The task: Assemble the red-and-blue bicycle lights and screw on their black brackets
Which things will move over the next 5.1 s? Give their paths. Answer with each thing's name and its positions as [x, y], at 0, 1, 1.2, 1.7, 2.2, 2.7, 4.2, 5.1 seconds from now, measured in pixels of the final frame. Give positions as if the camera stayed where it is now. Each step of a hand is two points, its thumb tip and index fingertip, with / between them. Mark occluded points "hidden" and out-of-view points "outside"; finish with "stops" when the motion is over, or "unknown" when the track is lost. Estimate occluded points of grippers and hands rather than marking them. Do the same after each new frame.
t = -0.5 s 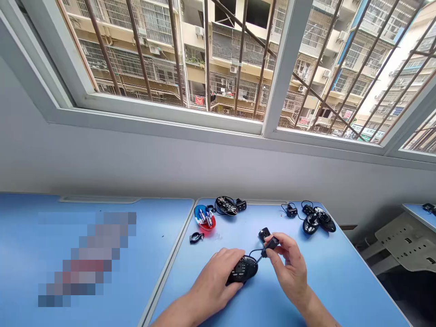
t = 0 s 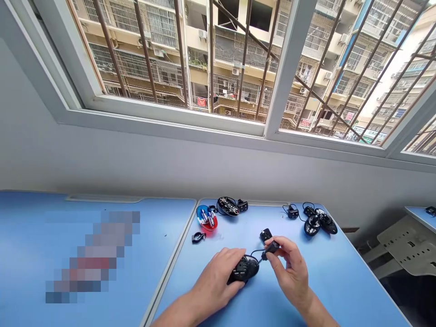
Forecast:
right hand: [272, 253]/[272, 241] [269, 252]/[267, 242] [267, 254]/[263, 243] [262, 249]/[264, 238] [265, 255]/[263, 243] [265, 258]/[264, 244] [265, 255]/[265, 247] [265, 252]/[266, 243]

